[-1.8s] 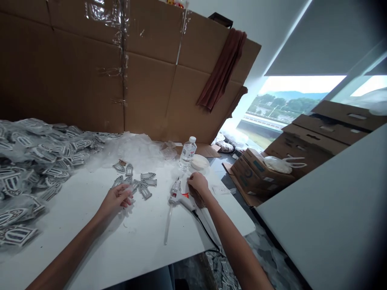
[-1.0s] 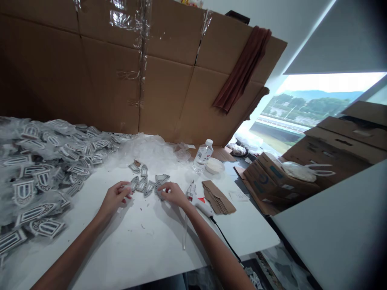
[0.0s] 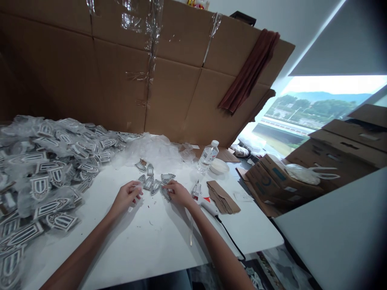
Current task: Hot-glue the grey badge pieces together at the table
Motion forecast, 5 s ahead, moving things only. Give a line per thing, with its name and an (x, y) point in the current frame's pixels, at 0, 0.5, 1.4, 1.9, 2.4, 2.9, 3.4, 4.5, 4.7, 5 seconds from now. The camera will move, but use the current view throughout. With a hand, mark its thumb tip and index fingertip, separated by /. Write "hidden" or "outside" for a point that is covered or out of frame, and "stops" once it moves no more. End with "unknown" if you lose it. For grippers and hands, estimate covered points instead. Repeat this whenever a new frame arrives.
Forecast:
left hand: (142, 186)/(141, 185) (147, 193)/(146, 191) (144, 187)/(141, 190) (144, 187)/(142, 190) (145, 191)/(141, 193) (141, 185)/(139, 191) (138, 183)/(135, 190) (137, 183)/(133, 189) (135, 181)/(131, 189) (132, 180)/(129, 187)
right hand: (170, 193)/(161, 188) (155, 191)/(153, 187) (162, 181)/(160, 181) (158, 189)/(155, 188) (146, 191)/(144, 191) (142, 189)/(143, 194) (153, 181)/(152, 176) (139, 189)/(137, 186) (143, 186)/(137, 181) (144, 179)/(141, 180)

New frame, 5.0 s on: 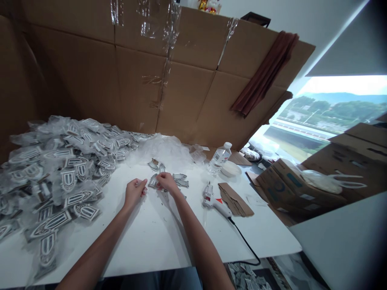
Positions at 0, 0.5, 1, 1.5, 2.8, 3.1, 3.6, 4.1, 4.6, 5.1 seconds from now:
right hand: (158, 178)/(155, 179) (158, 178)/(155, 175) (148, 176)/(148, 176) (150, 175)/(148, 176) (156, 166)/(152, 165) (150, 169)/(147, 167) (150, 189)/(150, 188) (164, 166)/(162, 165) (167, 168)/(161, 166) (155, 183)/(156, 181)

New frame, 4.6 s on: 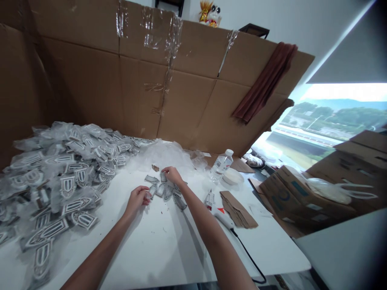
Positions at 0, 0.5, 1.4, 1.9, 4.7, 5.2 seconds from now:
right hand: (167, 174)/(161, 172) (154, 190)/(155, 188) (184, 182)/(181, 180) (184, 183)/(182, 179) (182, 189)/(180, 186) (184, 192)/(181, 188)

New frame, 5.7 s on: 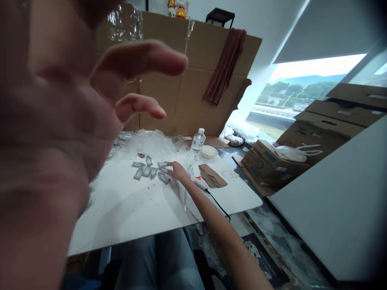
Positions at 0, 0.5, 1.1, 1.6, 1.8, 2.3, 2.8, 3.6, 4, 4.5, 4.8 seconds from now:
white hot glue gun: (197, 181) (193, 181) (192, 180) (174, 171) (171, 172) (169, 181) stops
grey arch-shaped badge piece: (164, 170) (164, 170) (169, 172) (149, 171) (149, 171) (151, 174) stops
right hand: (169, 171)/(168, 166) (199, 189)/(200, 181) (199, 183)/(198, 177) (176, 169)/(170, 174) (176, 170)/(168, 176) (168, 183)/(165, 186) stops

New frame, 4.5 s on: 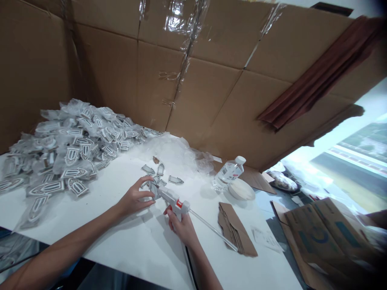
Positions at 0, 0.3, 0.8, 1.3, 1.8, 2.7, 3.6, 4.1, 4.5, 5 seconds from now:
white hot glue gun: (175, 203) (175, 203) (174, 203) (173, 205) (173, 205) (174, 204) (188, 196) stops
grey arch-shaped badge piece: (154, 189) (155, 190) (149, 181) (150, 182) (151, 183) (150, 182) (156, 204) (154, 208) stops
grey arch-shaped badge piece: (144, 180) (144, 180) (144, 180) (144, 180) (144, 180) (144, 180) (144, 180) (144, 180) (147, 184) (152, 188)
left hand: (152, 199)/(154, 197) (152, 200)/(155, 198) (148, 190)/(146, 182) (147, 190)/(147, 183) (147, 191)/(149, 185) (147, 189)/(147, 183) (154, 216)/(158, 194) (157, 199)/(160, 194) (155, 193)/(152, 193) (158, 193)/(157, 186)
right hand: (168, 209)/(166, 214) (169, 209)/(166, 214) (168, 209)/(167, 214) (167, 211)/(166, 217) (167, 211)/(167, 219) (168, 210)/(168, 218) (182, 201)/(177, 207) stops

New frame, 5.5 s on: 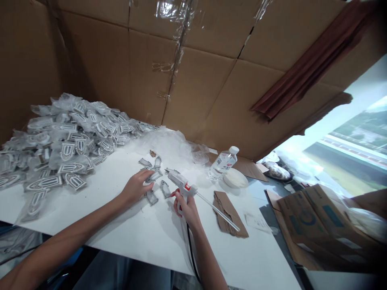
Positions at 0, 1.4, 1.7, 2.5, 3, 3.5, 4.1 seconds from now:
white hot glue gun: (183, 184) (176, 190) (175, 190) (177, 189) (174, 192) (172, 193) (177, 192)
left hand: (152, 182)/(155, 174) (151, 184)/(153, 180) (151, 184)/(153, 180) (151, 184)/(153, 177) (150, 181)/(149, 168) (150, 181)/(151, 171) (149, 182)/(150, 178)
right hand: (175, 190)/(173, 195) (169, 195)/(168, 203) (169, 195)/(169, 204) (171, 194)/(168, 199) (168, 198)/(166, 203) (166, 200)/(165, 205) (170, 197)/(167, 202)

